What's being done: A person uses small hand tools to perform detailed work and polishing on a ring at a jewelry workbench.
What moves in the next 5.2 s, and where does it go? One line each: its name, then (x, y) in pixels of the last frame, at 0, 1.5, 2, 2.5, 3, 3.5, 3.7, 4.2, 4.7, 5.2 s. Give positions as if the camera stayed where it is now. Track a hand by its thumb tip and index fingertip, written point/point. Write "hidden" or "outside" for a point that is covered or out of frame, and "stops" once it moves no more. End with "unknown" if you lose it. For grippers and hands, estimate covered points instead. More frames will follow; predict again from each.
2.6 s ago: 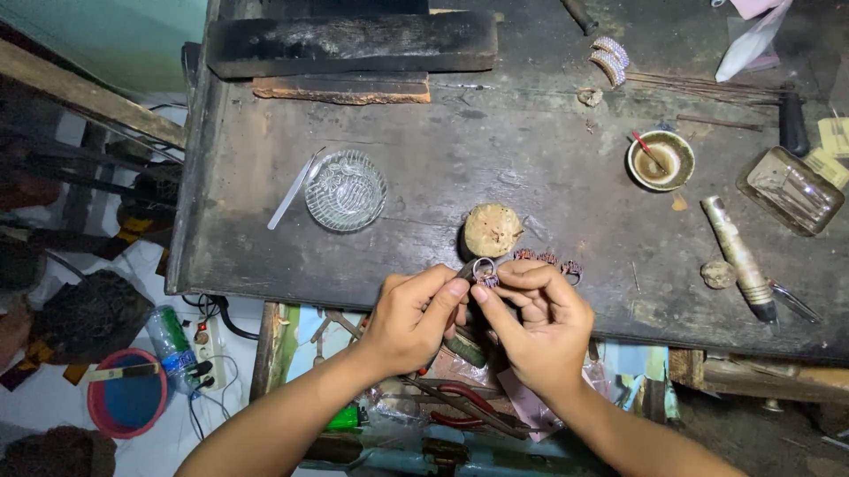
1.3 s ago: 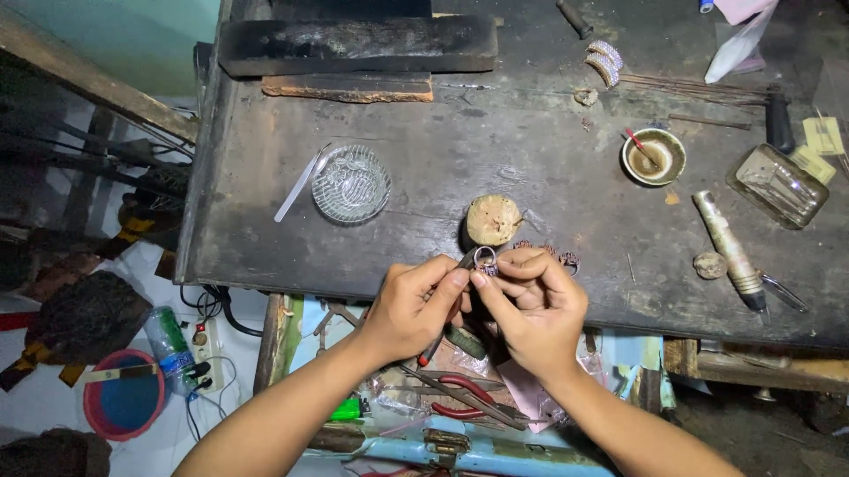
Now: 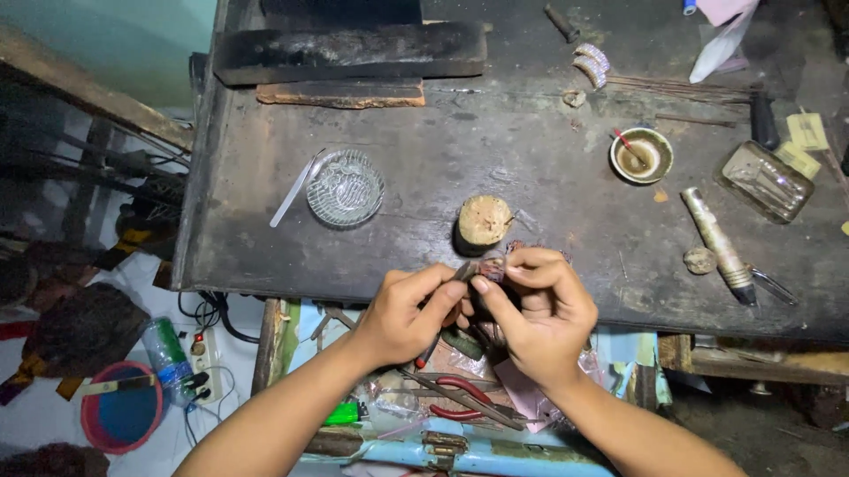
ornate copper-toned ring: (491, 268) (497, 273) (493, 274) (484, 278) (480, 277) (478, 269) (475, 264) stops
right hand: (484, 283)/(515, 282) (498, 287)/(511, 266) (482, 292)/(508, 247) (476, 299)/(518, 268) (472, 297)/(507, 275) (473, 289)/(493, 277) (470, 285)/(488, 273) (472, 282)/(488, 270) stops

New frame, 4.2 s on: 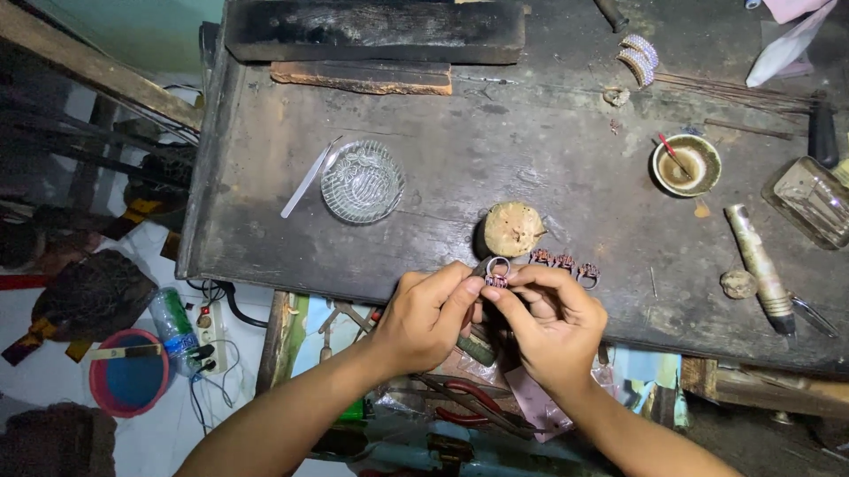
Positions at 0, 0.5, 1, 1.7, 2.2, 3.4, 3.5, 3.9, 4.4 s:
ornate copper-toned ring: (497, 273) (498, 272) (496, 271) (496, 271) (495, 269) (524, 283) (523, 281) (503, 280) (498, 270)
right hand: (492, 292)/(510, 281) (493, 292)/(510, 283) (495, 287)/(512, 277) (497, 288)/(510, 277) (494, 289)/(509, 276) (520, 301)/(571, 267) (519, 301)/(567, 269) (501, 303)/(521, 287) (497, 291)/(515, 272)

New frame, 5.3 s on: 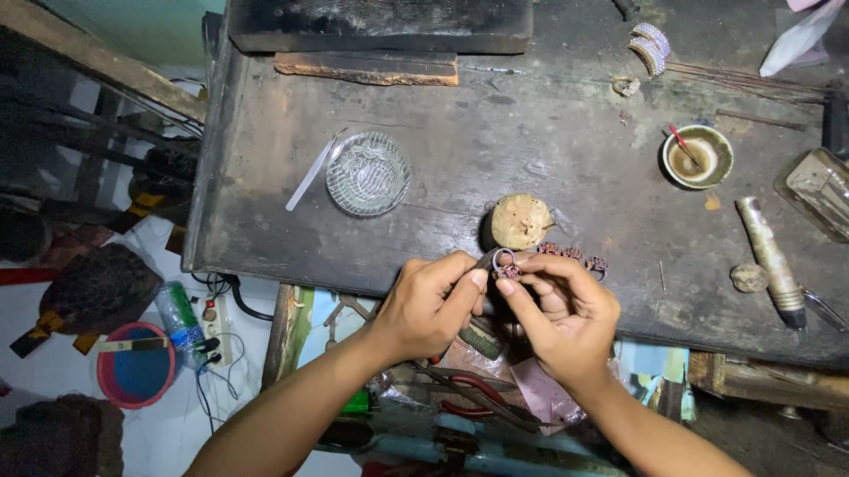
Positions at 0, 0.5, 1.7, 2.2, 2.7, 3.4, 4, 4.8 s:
ornate copper-toned ring: (505, 264) (510, 266) (497, 279) (516, 284) (509, 274) (507, 264) stops
left hand: (479, 271)/(476, 307) (481, 278)/(481, 304) (487, 286)/(499, 285) (479, 286)/(492, 294) (480, 281)/(487, 310) (482, 270)/(479, 310) stops
right hand: (503, 284)/(521, 267) (506, 285)/(533, 266) (486, 312)/(509, 287) (514, 306)/(557, 287) (513, 297)/(548, 274) (515, 283)/(529, 268) (508, 279)/(527, 266) (508, 279)/(527, 266)

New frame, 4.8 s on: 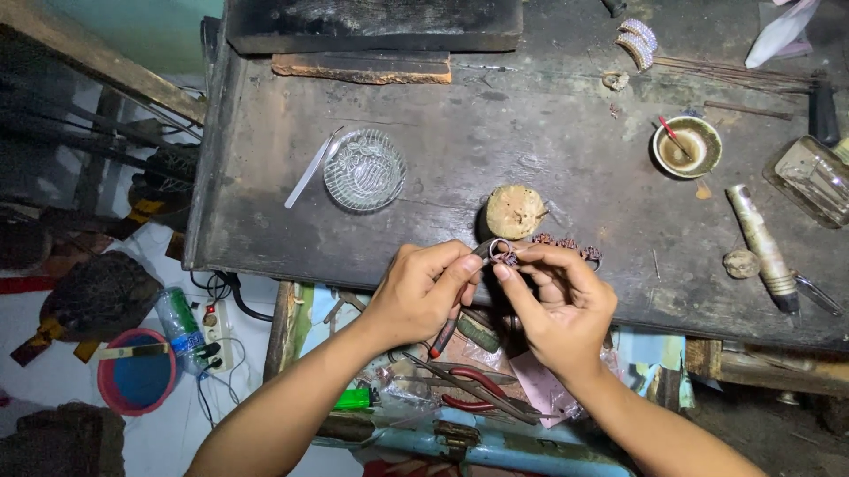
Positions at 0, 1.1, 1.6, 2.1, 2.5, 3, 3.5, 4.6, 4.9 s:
ornate copper-toned ring: (503, 253) (568, 245) (559, 253) (561, 250) (571, 248) (570, 240) (549, 237) (559, 263) (559, 260)
small red-handled pliers: (478, 254) (469, 254) (461, 259) (454, 254) stops
left hand: (477, 256)/(473, 296) (467, 266)/(469, 289) (462, 267)/(468, 289) (463, 267)/(470, 278) (464, 263)/(469, 276) (465, 264)/(467, 277) (468, 266)/(476, 270) (468, 267)/(469, 282) (467, 267)/(467, 283)
right hand: (503, 270)/(521, 257) (548, 268)/(646, 251) (535, 275)/(625, 257) (538, 275)/(632, 251) (544, 269)/(648, 246) (542, 267)/(643, 240) (541, 261)/(558, 237) (577, 287)/(568, 220) (576, 285)/(566, 221)

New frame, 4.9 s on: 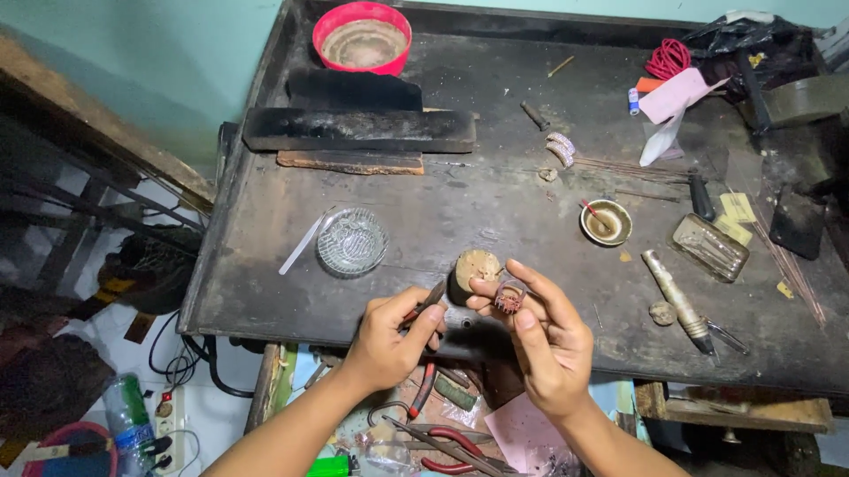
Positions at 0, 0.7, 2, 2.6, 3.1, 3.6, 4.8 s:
ornate copper-toned ring: (509, 297) (504, 297) (504, 297) (504, 297) (510, 279) stops
small red-handled pliers: (431, 299) (433, 307) (428, 298) (420, 293) (410, 286) hidden (413, 278)
left hand: (440, 309)/(440, 326) (434, 315)/(449, 321) (433, 310)/(446, 313) (423, 302)/(439, 300) (418, 293)/(416, 267) (439, 298)/(441, 273) (411, 285)/(412, 279)
right hand: (523, 315)/(513, 268) (512, 314)/(507, 277) (497, 316)/(528, 294) (498, 315)/(537, 290) (521, 285)/(523, 254) (508, 294)/(535, 248) (502, 298)/(522, 263)

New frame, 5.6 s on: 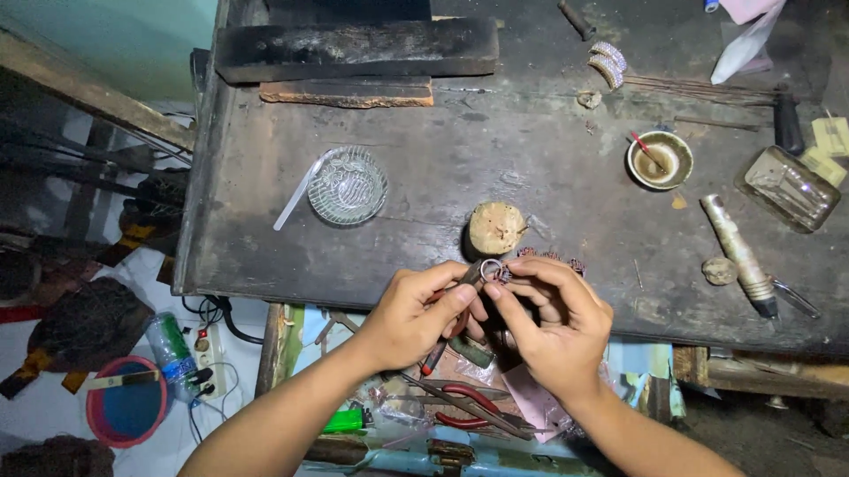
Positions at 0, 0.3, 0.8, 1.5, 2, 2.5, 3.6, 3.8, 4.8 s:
ornate copper-toned ring: (494, 272) (493, 266) (495, 267) (496, 265) (494, 269) (553, 274) (557, 249) (567, 246) (551, 253)
left hand: (474, 291)/(484, 299) (472, 286)/(479, 299) (474, 280)/(468, 307) (473, 274)/(474, 318) (477, 278)/(481, 311) (467, 288)/(472, 307) stops
right hand: (496, 287)/(512, 271) (493, 284)/(509, 270) (491, 281)/(507, 267) (492, 277)/(508, 264) (491, 278)/(511, 265) (527, 291)/(623, 285) (557, 264)/(590, 232) (568, 265)/(579, 241) (554, 275)/(587, 247)

